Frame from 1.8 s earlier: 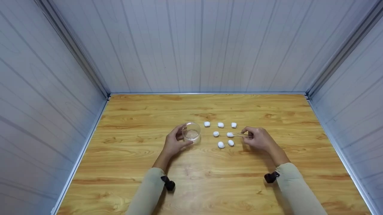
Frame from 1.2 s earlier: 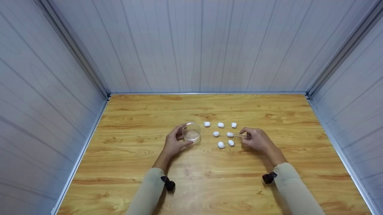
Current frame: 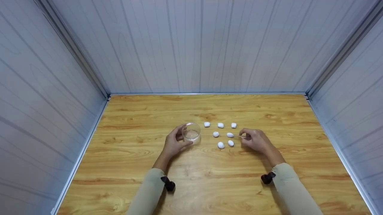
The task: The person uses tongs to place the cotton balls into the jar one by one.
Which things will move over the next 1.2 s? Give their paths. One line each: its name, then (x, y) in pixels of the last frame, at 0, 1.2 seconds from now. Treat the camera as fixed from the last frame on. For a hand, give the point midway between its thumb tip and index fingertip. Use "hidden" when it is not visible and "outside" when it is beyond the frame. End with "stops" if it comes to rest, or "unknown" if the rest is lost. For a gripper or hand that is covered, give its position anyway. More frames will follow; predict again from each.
metal tweezers: (241, 137) (242, 129)
white cotton ball: (230, 135) (231, 127)

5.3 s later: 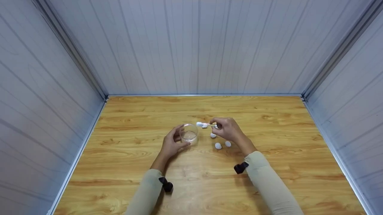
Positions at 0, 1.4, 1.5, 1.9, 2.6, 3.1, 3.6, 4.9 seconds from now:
metal tweezers: (210, 125) (200, 126) (200, 126) (200, 126) (202, 124) (206, 124) (211, 123) (219, 126)
white cotton ball: (199, 124) (190, 125) (190, 125) (183, 136) stops
right hand: (210, 125) (200, 126) (201, 126) (201, 126) (203, 126) (207, 124) (211, 124) (219, 126)

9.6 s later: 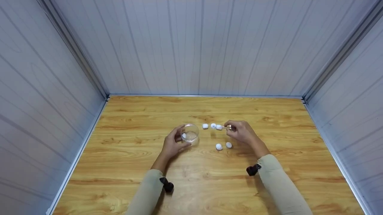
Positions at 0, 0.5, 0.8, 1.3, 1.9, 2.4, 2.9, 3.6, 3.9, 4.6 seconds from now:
metal tweezers: (224, 127) (223, 126) (221, 126) (217, 124) (213, 125) (208, 125) (204, 126) stops
white cotton ball: (214, 126) (212, 125) (210, 123) (206, 122) (202, 123) (197, 123) (194, 124) (192, 138) stops
right hand: (224, 127) (223, 127) (221, 126) (216, 125) (213, 125) (209, 125) (205, 126) stops

